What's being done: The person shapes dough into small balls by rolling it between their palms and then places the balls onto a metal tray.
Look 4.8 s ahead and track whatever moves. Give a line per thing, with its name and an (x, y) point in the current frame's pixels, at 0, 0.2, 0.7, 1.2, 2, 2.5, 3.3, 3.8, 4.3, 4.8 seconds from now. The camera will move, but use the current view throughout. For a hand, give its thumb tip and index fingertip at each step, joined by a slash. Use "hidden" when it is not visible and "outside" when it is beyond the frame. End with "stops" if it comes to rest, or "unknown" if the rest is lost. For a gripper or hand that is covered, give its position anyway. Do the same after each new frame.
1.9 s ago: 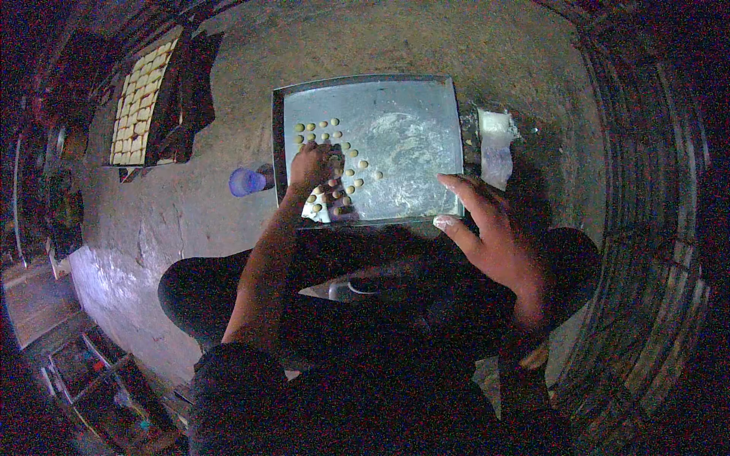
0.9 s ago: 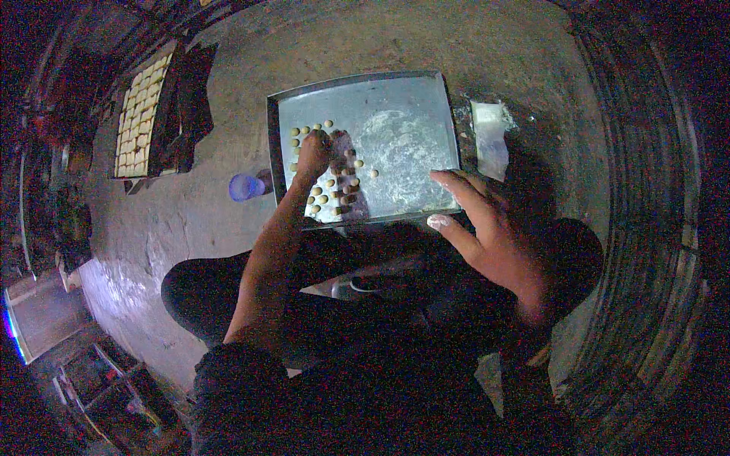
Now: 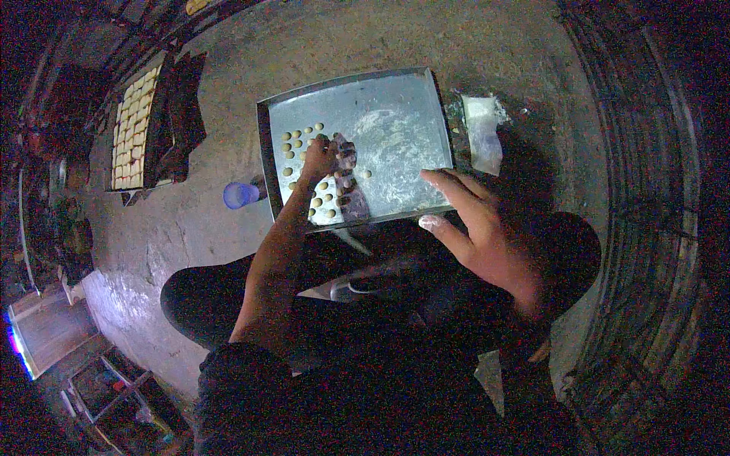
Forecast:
small pale dough ball: hidden hidden hidden hidden (408, 152) (411, 149) (406, 166) (403, 176) (341, 129) (340, 143)
left hand: (335, 144)/(327, 146) (331, 144)/(326, 144) (366, 91)/(357, 75) (339, 148)/(340, 139) (396, 153)/(399, 151) (403, 141)/(409, 143) (264, 119)/(253, 103) (271, 110)/(268, 98) (158, 183)/(155, 182) (139, 179)/(142, 178)
right hand: (429, 219)/(432, 175) (433, 220)/(430, 174) (428, 222)/(429, 178) (435, 222)/(438, 176) (406, 182)/(414, 128) (423, 164)/(425, 149) (401, 189)/(394, 173) (406, 188)/(400, 168) (341, 135)/(342, 128) (339, 155)/(339, 144)

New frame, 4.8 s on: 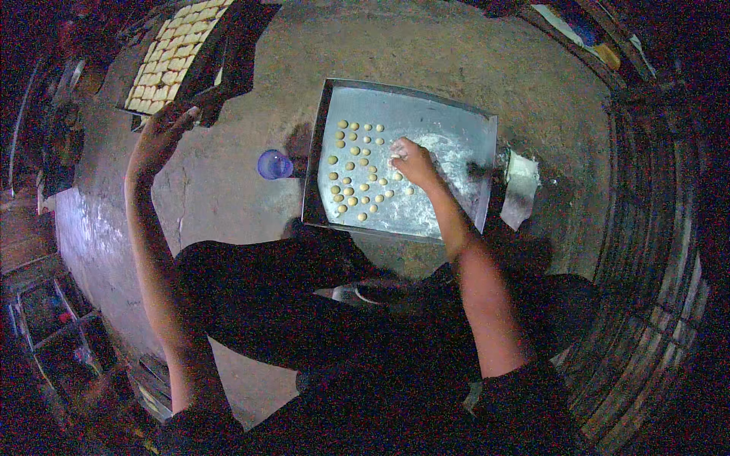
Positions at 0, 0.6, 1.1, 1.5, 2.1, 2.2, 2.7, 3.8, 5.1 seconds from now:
small pale dough ball: (396, 150) (386, 153) stops
left hand: (195, 111)/(192, 110) (205, 101)/(209, 90) (209, 97)/(211, 92) (206, 92)/(205, 90) (213, 94)/(215, 91) (214, 94)/(214, 90) (219, 95)/(218, 86) (215, 102)/(216, 93) (455, 200)/(454, 208)
right hand: (390, 160)/(392, 151) (384, 159)/(386, 154) (380, 156)/(389, 150) (380, 157)/(383, 145) (382, 158)/(384, 146) (381, 157)/(383, 145) (379, 159)/(377, 150) (386, 189)/(389, 182) (470, 199)/(460, 189)

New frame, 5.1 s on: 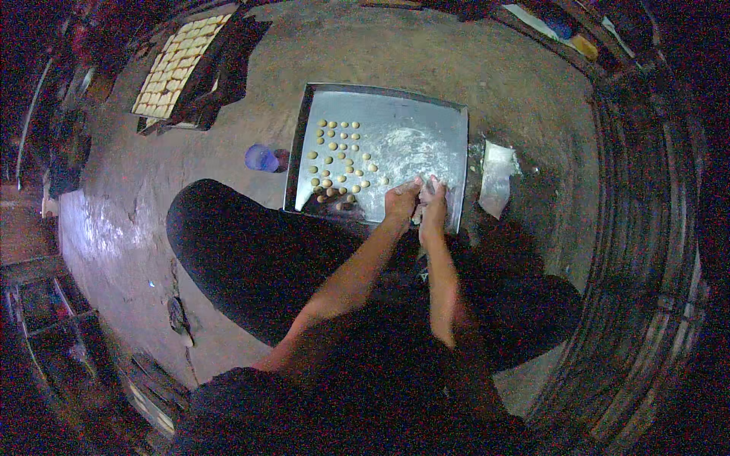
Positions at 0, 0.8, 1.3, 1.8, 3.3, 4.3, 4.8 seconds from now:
left hand: (423, 183)/(423, 191) (417, 177)/(421, 190) (431, 186)/(434, 191) (439, 188)/(441, 187) (446, 207)/(445, 213) (415, 197)/(408, 201) (430, 200)/(421, 204)
right hand: (437, 182)/(430, 176) (430, 188)/(431, 178) (462, 190)/(437, 182) (459, 193)/(445, 188) (459, 194)/(440, 193) (427, 194)/(418, 195) (434, 198)/(426, 199)

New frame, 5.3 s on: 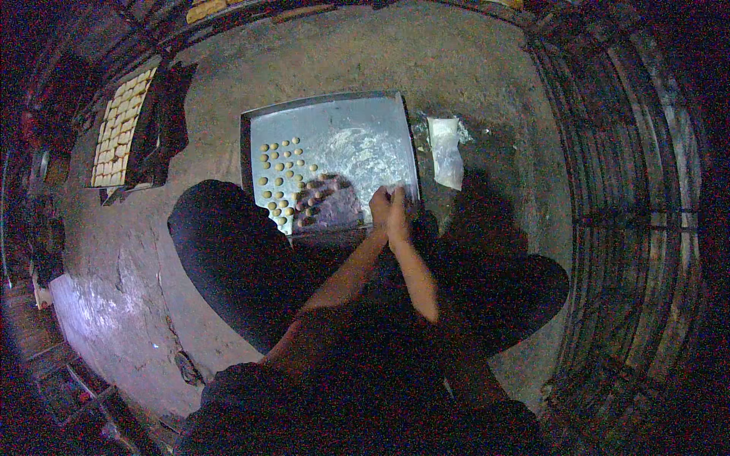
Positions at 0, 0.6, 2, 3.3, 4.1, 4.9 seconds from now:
left hand: (397, 189)/(391, 196) (423, 196)/(415, 201) (415, 192)/(418, 181) (401, 174)/(412, 179) (339, 216)/(327, 215) (363, 229)/(349, 207)
right hand: (403, 188)/(393, 191) (444, 191)/(420, 188) (450, 184)/(418, 172) (407, 179)/(397, 180) (364, 196)/(380, 181) (347, 205)/(357, 187)

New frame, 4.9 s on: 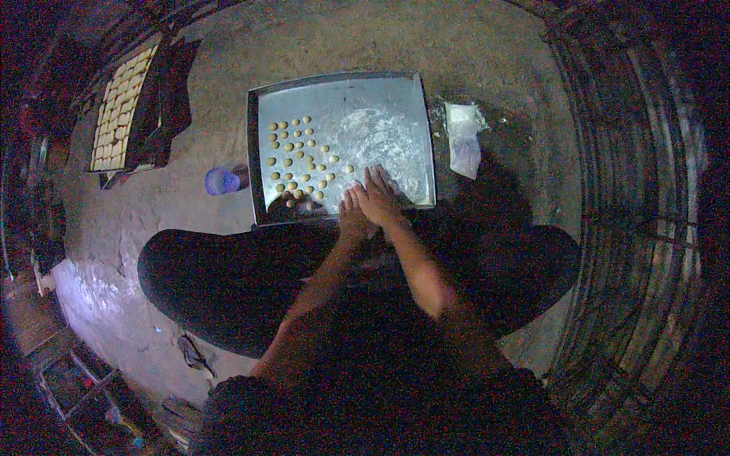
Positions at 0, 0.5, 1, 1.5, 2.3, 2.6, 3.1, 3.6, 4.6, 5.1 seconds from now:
left hand: (374, 211)/(360, 188) (414, 191)/(405, 165) (395, 153)/(387, 126) (411, 172)/(411, 149) (416, 200)/(415, 178) (421, 210)/(420, 183) (413, 205)/(420, 190) (408, 205)/(415, 189) (416, 211)/(419, 197) (425, 199)/(419, 194)
right hand: (358, 187)/(370, 168) (441, 154)/(441, 156) (465, 146)/(454, 140) (459, 144)/(446, 139) (454, 136)/(435, 131) (465, 147)/(450, 139) (458, 146)/(444, 142) (451, 145)/(439, 141) (441, 151)/(438, 147) (435, 159)/(433, 154)

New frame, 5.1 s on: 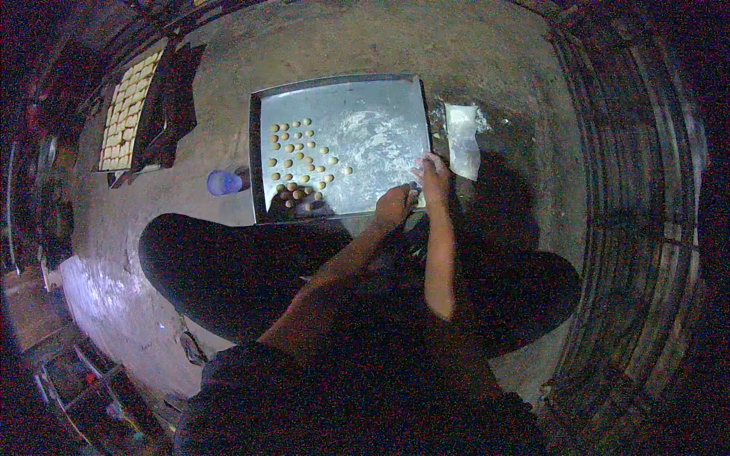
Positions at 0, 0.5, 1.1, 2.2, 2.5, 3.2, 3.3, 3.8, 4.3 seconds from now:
left hand: (417, 200)/(410, 194) (402, 199)/(393, 190) (369, 133)/(344, 114) (413, 210)/(419, 195) (401, 155)/(396, 136) (400, 215)/(391, 196) (410, 212)/(402, 192) (431, 215)/(421, 204) (425, 209)/(420, 201)
right hand: (425, 159)/(423, 154) (401, 164)/(400, 159) (426, 170)/(447, 166) (420, 162)/(425, 162) (430, 161)/(431, 162) (422, 154)/(429, 162) (404, 148)/(419, 150) (438, 154)/(443, 153) (428, 156)/(436, 158)

